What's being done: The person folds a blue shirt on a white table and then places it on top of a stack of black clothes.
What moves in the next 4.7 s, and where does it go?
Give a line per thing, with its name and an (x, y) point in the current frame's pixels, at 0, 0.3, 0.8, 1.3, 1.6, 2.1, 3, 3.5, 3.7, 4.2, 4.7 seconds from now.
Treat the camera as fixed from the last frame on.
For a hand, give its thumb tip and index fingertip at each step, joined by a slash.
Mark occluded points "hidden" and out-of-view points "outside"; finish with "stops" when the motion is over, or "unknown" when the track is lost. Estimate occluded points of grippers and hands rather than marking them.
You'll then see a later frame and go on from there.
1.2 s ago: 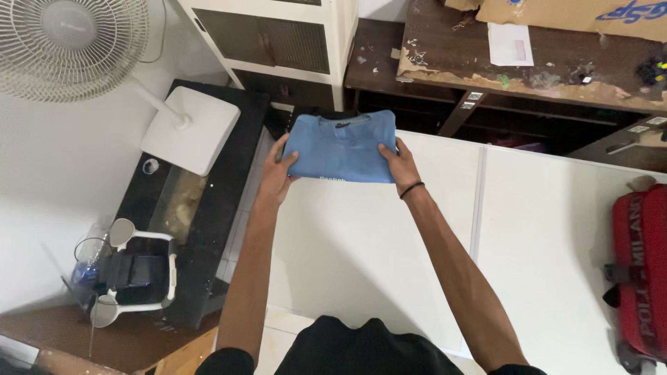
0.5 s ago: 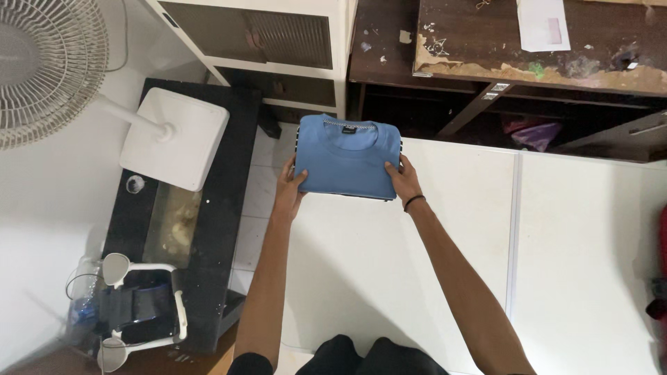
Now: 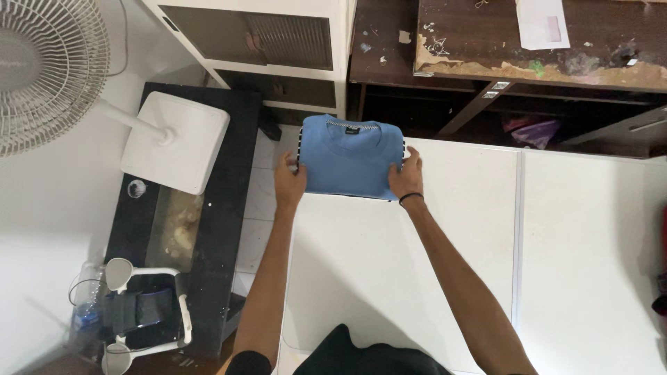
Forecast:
left hand: (303, 164)/(291, 150) (333, 149)/(320, 125) (339, 147)/(327, 124) (338, 147)/(323, 123) (337, 147)/(323, 123) (337, 148)/(323, 123) (355, 156)/(328, 136) (346, 158)/(318, 136) (332, 157)/(308, 136) (304, 208)/(281, 195) (387, 272)/(376, 248)
right hand: (393, 164)/(408, 147) (367, 152)/(377, 129) (363, 152)/(373, 130) (362, 151)/(372, 129) (360, 151)/(376, 129) (352, 158)/(377, 133) (364, 162)/(391, 140) (365, 163)/(393, 140) (367, 163)/(396, 140) (407, 207)/(424, 186) (422, 258)/(434, 235)

